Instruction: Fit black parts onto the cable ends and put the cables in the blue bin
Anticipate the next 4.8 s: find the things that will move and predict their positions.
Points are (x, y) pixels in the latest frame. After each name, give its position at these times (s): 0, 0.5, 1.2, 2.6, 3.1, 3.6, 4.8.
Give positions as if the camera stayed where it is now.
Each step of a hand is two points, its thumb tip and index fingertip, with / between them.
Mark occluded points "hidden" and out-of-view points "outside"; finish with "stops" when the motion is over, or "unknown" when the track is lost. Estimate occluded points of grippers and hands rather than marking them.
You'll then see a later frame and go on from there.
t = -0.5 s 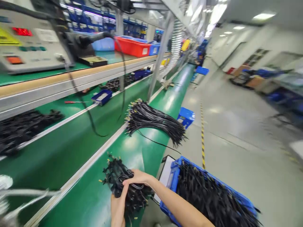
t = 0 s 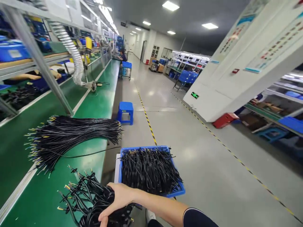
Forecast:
bunch of looped black cables with fitted ends: (98, 203) (184, 189) (171, 152) (164, 154) hidden hidden hidden
right hand: (101, 222)/(106, 195) (180, 200)/(172, 182) (171, 157)/(161, 147) (160, 153)/(152, 150) unknown

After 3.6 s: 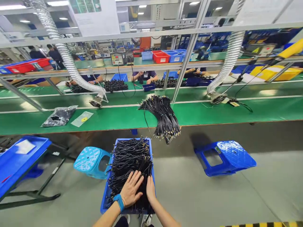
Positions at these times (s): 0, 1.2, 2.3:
left hand: (142, 192)/(144, 176) (133, 161)/(134, 151) (132, 185)/(132, 171)
right hand: (146, 176)/(147, 173) (144, 184)/(149, 175) (124, 151)/(126, 143)

